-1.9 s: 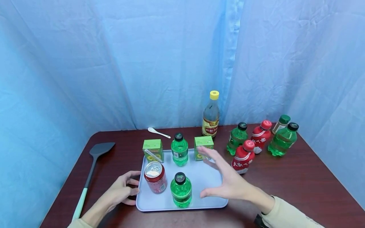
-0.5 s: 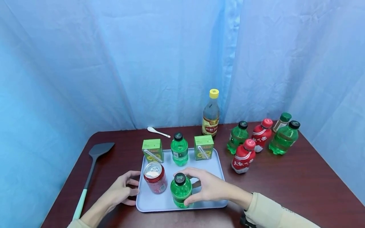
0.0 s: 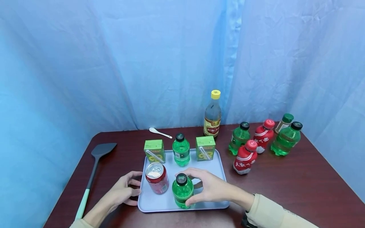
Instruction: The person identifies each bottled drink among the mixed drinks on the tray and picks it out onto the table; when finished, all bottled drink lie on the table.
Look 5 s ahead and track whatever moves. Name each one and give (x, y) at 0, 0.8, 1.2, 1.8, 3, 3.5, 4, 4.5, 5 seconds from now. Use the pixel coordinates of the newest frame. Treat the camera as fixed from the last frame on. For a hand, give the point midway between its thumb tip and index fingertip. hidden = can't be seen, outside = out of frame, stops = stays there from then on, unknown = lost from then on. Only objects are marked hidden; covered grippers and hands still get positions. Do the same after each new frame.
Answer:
green soda bottle with black cap: (183, 192) (185, 190) (189, 186) (203, 181) (270, 163) (271, 156) stops
right hand: (184, 187) (185, 186) (191, 182) (204, 177) (273, 158) (277, 151) stops

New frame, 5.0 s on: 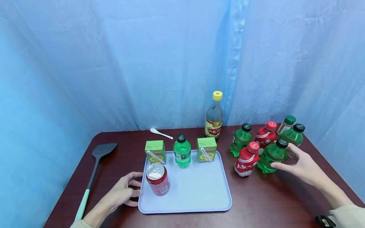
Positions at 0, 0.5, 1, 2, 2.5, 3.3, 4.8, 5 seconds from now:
green soda bottle with black cap: (182, 151) (182, 151) (182, 151) (182, 151) (182, 151) (180, 155) (178, 173) (180, 174)
right hand: (277, 153) (277, 150) (279, 137) (200, 151) (188, 148) (182, 149) (178, 169) (180, 169)

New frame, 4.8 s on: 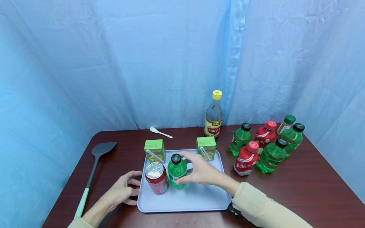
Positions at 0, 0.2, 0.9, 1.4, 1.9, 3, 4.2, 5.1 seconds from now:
green soda bottle with black cap: (177, 172) (180, 174) (199, 172) (220, 166) (238, 163) hidden (306, 157) (300, 158)
right hand: (177, 168) (179, 168) (199, 167) (220, 163) (239, 159) unknown

